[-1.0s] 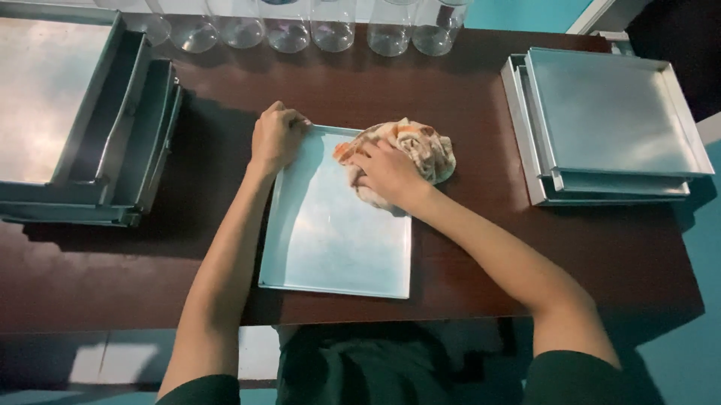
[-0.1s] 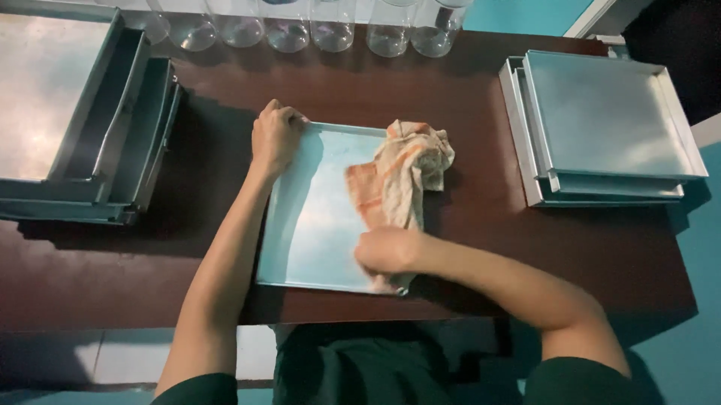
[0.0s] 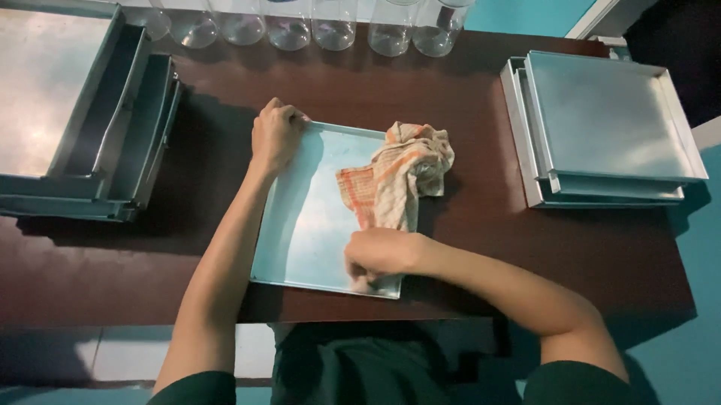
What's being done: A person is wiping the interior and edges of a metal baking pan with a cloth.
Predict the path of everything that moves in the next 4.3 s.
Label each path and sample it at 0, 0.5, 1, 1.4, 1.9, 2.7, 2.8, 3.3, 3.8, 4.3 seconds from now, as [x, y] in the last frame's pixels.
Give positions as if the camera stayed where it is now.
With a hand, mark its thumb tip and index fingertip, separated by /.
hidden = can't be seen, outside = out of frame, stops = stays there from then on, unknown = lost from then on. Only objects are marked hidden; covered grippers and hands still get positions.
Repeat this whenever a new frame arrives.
shallow metal baking pan: [332, 208] [337, 208] [349, 181] [332, 183] [327, 169] [332, 180] [333, 193] [332, 201] [328, 192] [333, 190]
beige and orange checked cloth: [394, 189] [399, 156] [456, 172] [454, 165] [457, 163] [451, 160] [450, 161] [448, 149] [459, 169] [426, 229]
left hand: [302, 120]/[301, 122] [301, 121]/[300, 122] [269, 117]/[267, 118] [217, 139]/[222, 147] [246, 139]/[252, 130] [281, 128]/[272, 84] [289, 130]/[280, 99] [312, 136]/[330, 130] [307, 131]/[326, 120] [304, 132]/[326, 120]
right hand: [364, 276]/[362, 280] [330, 136]/[337, 141] [448, 136]/[451, 146] [449, 136]/[447, 137] [431, 148]/[434, 131] [416, 162]/[407, 153] [413, 164]/[403, 157] [384, 125]/[390, 133] [433, 202]/[436, 203] [310, 277]/[302, 277]

